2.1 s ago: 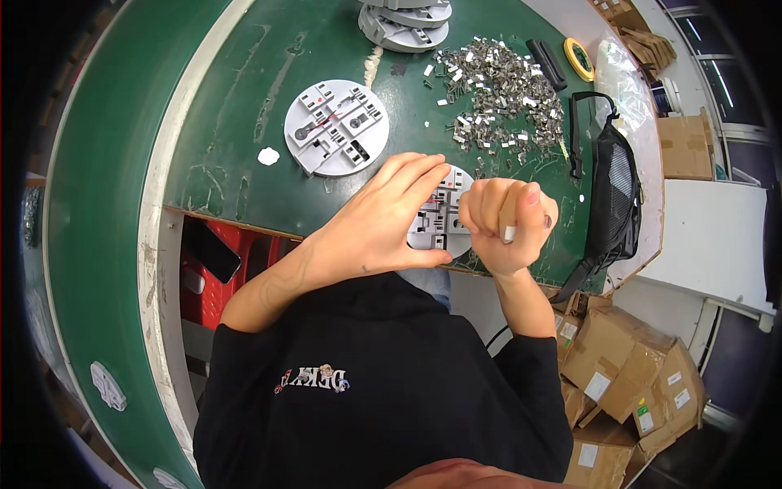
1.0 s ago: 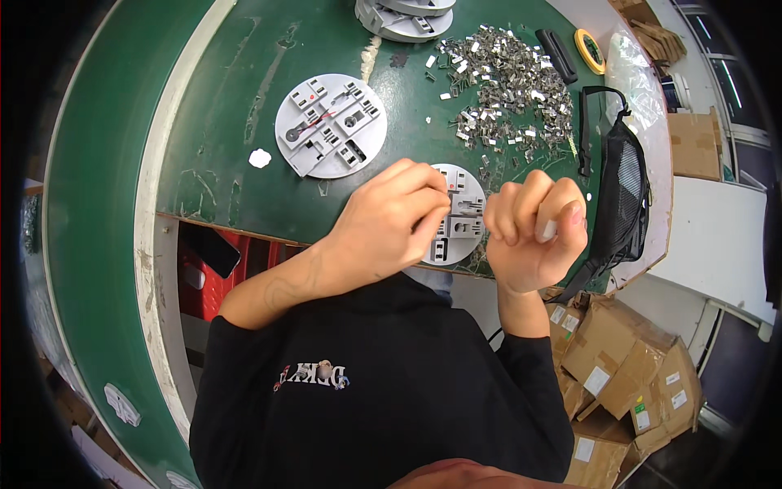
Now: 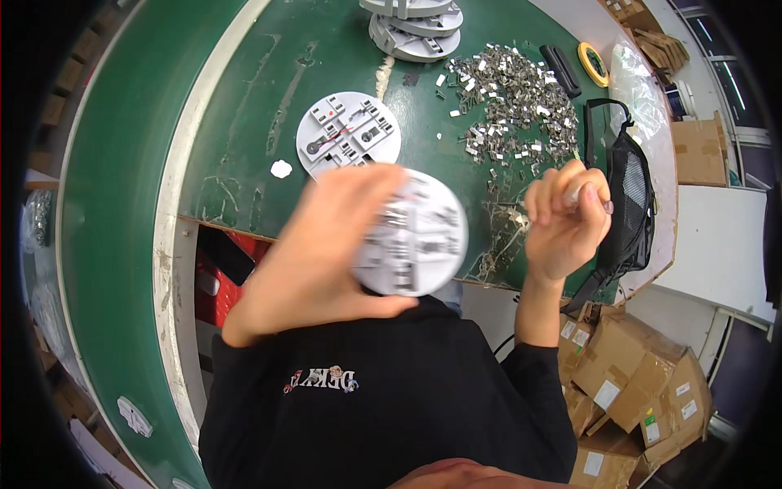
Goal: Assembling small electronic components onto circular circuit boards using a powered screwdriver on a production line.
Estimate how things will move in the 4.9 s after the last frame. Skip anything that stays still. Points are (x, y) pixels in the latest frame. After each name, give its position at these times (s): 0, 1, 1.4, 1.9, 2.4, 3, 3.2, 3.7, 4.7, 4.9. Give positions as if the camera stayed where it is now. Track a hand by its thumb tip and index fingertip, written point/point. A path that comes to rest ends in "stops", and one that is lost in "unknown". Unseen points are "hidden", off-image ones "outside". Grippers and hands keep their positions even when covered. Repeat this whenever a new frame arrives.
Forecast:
round grey plastic board: (409, 232) (138, 156) stops
round grey plastic board: (348, 134) (420, 195) (446, 220) (445, 221) (448, 217) (445, 215) (442, 216) stops
small purple-handled screwdriver: (607, 207) (519, 192) (515, 194) (523, 202) (542, 194) (525, 191) (524, 193) (518, 195) (508, 193) (508, 194)
small metal contact clip: hidden hidden hidden (494, 193) (502, 185) (484, 188) (482, 202) (473, 188) (457, 196) (457, 198)
left hand: (394, 277)/(397, 164) (407, 235)/(423, 140) (437, 234)/(454, 199) (429, 231)/(434, 225) (435, 221)/(444, 208) (434, 209)/(440, 202) stops
right hand: (582, 182)/(571, 199) (497, 195)/(502, 187) (496, 193)/(500, 183) (500, 206)/(501, 194) (507, 191)/(506, 181) (486, 197)/(483, 187) (483, 206)/(479, 196) (475, 197)/(474, 191) (469, 200)/(467, 194) (469, 201)/(467, 195)

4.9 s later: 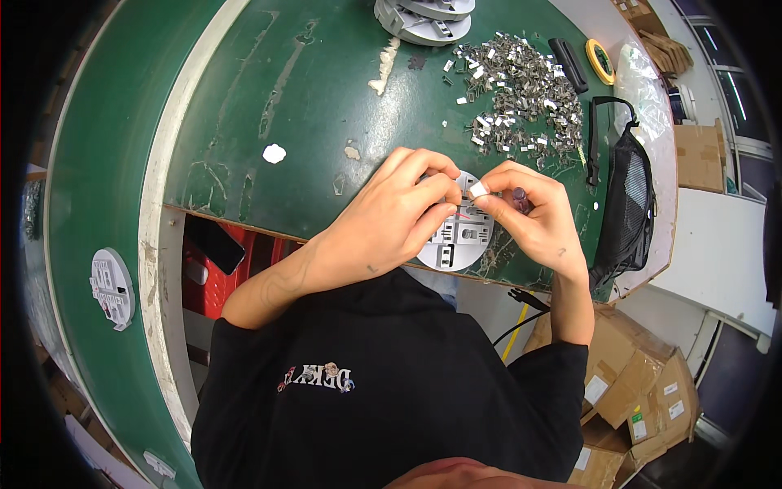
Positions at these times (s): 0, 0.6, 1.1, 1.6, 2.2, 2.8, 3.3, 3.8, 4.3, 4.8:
small purple-handled screwdriver: (520, 199) (560, 185) (581, 219) (520, 211) (492, 239) (534, 218) (561, 211) (585, 203) (528, 206) (529, 211)
small metal contact clip: (468, 199) (469, 204) (467, 203) (466, 206) (452, 211) hidden hidden hidden hidden hidden
left hand: (448, 213)/(450, 208) (453, 215)/(451, 213) (451, 214)/(449, 212) (449, 217)/(452, 212) (431, 217)/(436, 210) (438, 245)/(446, 191) (440, 274)/(451, 177) (440, 277)/(448, 182) (447, 245)/(464, 205) (448, 239)/(459, 228)
right hand: (480, 203)/(479, 197) (531, 205)/(520, 193) (542, 212)/(538, 220) (485, 210)/(481, 207) (471, 214)/(468, 211) (484, 202)/(493, 215) (536, 173)/(529, 230) (542, 191)/(546, 195) (505, 205)/(509, 191) (508, 208)/(509, 193)

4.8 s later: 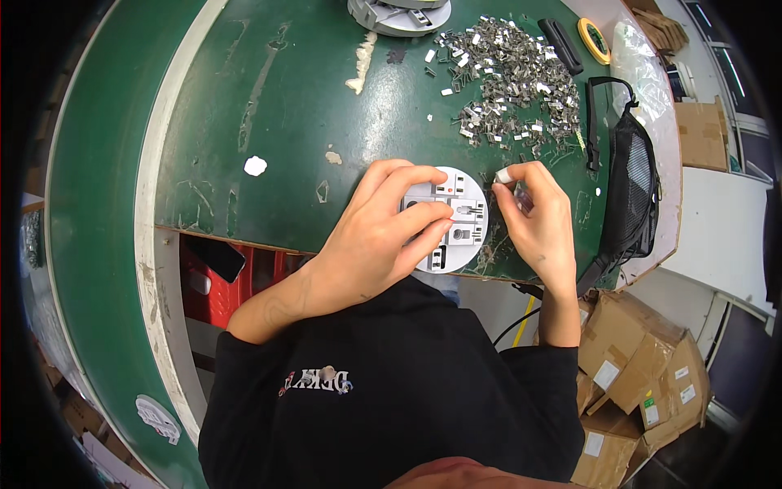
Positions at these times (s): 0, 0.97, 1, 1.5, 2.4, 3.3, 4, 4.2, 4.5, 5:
small purple-handled screwdriver: (523, 196) (513, 168) (510, 166) (535, 201) (519, 247) (501, 250) (480, 243) (473, 241) (518, 227) hidden
small metal contact clip: hidden (452, 158) (452, 158) (473, 184) (460, 223) (450, 221) (435, 213) (437, 212) hidden hidden
left hand: (437, 227)/(446, 214) (435, 223)/(439, 217) (436, 223)/(441, 216) (436, 225)/(443, 215) (436, 226)/(443, 219) (426, 227)/(430, 222) (418, 223)/(423, 216) (418, 222)/(422, 216) (423, 241)/(431, 199) (435, 270)/(444, 172)
right hand: (501, 194)/(501, 178) (477, 173)/(477, 164) (475, 170)/(474, 161) (478, 201)/(480, 188) (473, 232)/(478, 227) (462, 228)/(463, 220) (451, 219)/(449, 215) (450, 218)/(450, 215) (470, 211)/(475, 220) (525, 226)/(501, 269)

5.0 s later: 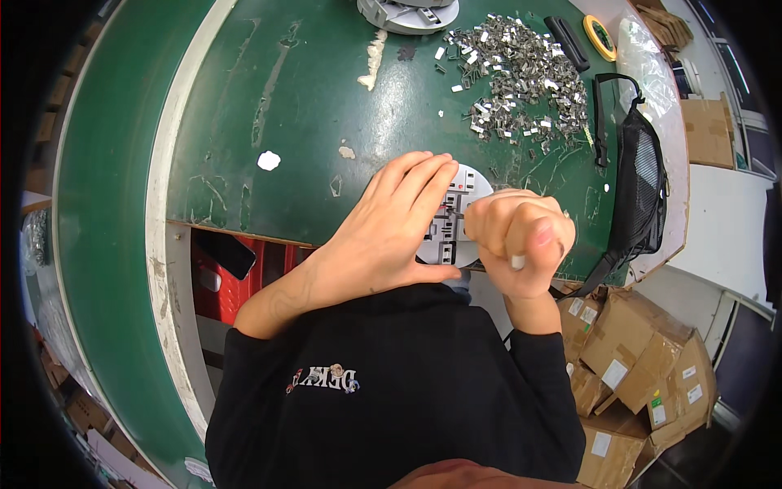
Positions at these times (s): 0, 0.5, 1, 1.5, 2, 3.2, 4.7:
round grey plastic board: (450, 216) (447, 214) (102, 118) (109, 290) stops
round grey plastic board: hidden hidden hidden outside outside (464, 200) hidden
round grey plastic board: hidden hidden hidden outside outside (322, 112) (322, 112)
small purple-handled screwdriver: hidden hidden hidden (637, 174) (570, 173) (571, 201) (536, 184)
small metal contact clip: hidden hidden hidden hidden (535, 153) (515, 186) (483, 196)
left hand: (446, 264)/(455, 166) (437, 261)/(448, 164) (144, 103)/(102, 133) outside outside (443, 227)/(467, 141) unknown
right hand: (536, 214)/(512, 260) (541, 179)/(534, 221) (642, 147)/(633, 172) (613, 144)/(611, 162) (548, 161)/(553, 157) (519, 195)/(522, 184) (493, 198)/(490, 192)

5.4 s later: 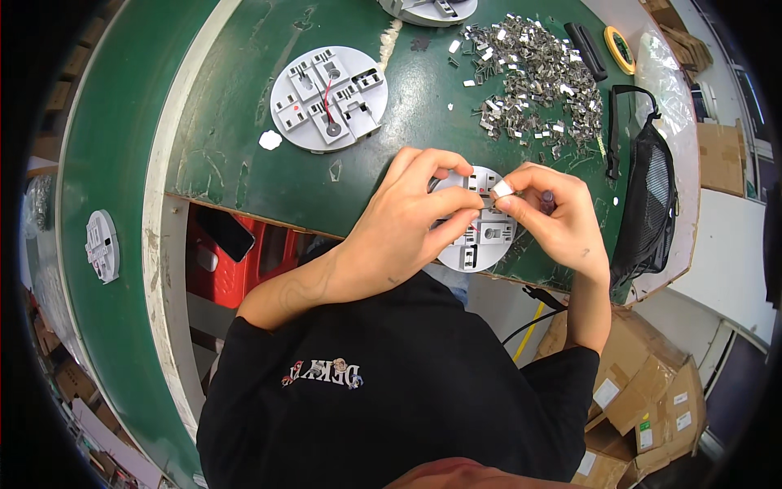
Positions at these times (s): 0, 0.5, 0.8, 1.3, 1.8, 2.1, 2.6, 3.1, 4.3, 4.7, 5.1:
small purple-handled screwdriver: (546, 202) (519, 232) (505, 241) (524, 223) (549, 214) (569, 206) (584, 186) (577, 192) (536, 254) (525, 248) (515, 246)
small metal contact clip: (487, 202) (474, 205) (472, 211) (468, 213) hidden hidden hidden hidden hidden hidden hidden
small metal contact clip: hidden hidden hidden hidden hidden hidden hidden (537, 169) (485, 225) (474, 221) (468, 218)
left hand: (462, 218)/(476, 208) (453, 218)/(461, 206) (453, 217)/(462, 207) (451, 228)/(462, 197) (463, 271)/(473, 170) (461, 271)/(471, 176) (458, 265)/(473, 179) (459, 227)/(463, 221) (465, 228)/(469, 219) (455, 226)/(455, 220) (453, 224)/(452, 219)
right hand: (500, 206)/(498, 199) (489, 216)/(488, 205) (487, 215)/(483, 207) (495, 210)/(500, 215) (575, 149)/(557, 216) (544, 173)/(543, 232) (558, 168)/(561, 173) (538, 184)/(538, 171) (488, 233)/(502, 234) (483, 224)/(492, 221) (479, 224)/(489, 222)

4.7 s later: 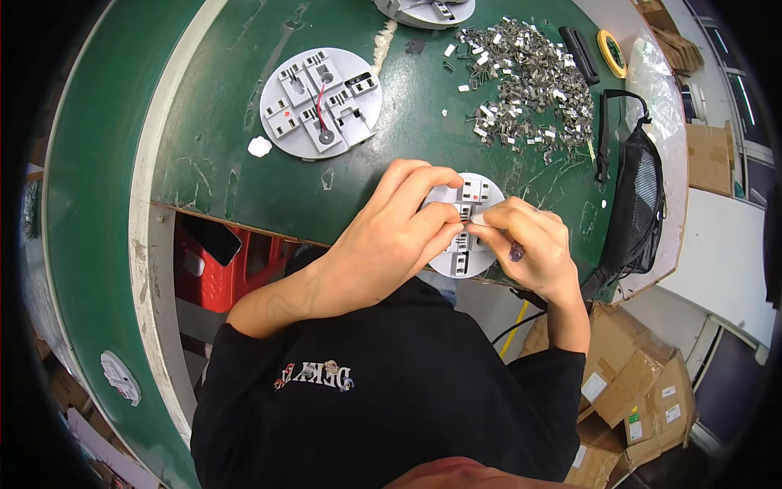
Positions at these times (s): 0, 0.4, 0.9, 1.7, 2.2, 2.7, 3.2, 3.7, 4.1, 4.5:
round grey plastic board: (466, 225) (461, 222) (460, 224) (464, 229) (467, 235) (113, 114) (103, 148) stops
round grey plastic board: (320, 103) (320, 103) (320, 103) (320, 103) (320, 103) (320, 103) (365, 129) (463, 239) (471, 221) (465, 231)
small purple-handled screwdriver: (517, 251) (507, 248) (513, 243) hidden hidden (552, 165) (583, 190) (558, 222) (545, 230) (539, 232)
small metal contact clip: hidden hidden hidden hidden hidden (519, 149) (534, 164) (504, 206) (492, 216) (481, 225)
left hand: (449, 228)/(449, 223) (446, 227)/(446, 222) (445, 227)/(446, 222) (453, 268)/(469, 178) (447, 269)/(469, 176) (151, 120)/(95, 119) (365, 177)/(354, 68) (433, 273)/(476, 193) (462, 232)/(475, 211) (457, 232)/(465, 226)
right hand: (476, 227)/(485, 224) (472, 227)/(482, 225) (475, 226)/(484, 224) (572, 232)/(541, 275) (604, 213)/(580, 251) (527, 157)/(529, 147) (533, 177)/(538, 165) (508, 217)/(511, 205) (500, 224)/(501, 216) (494, 230)/(493, 223)

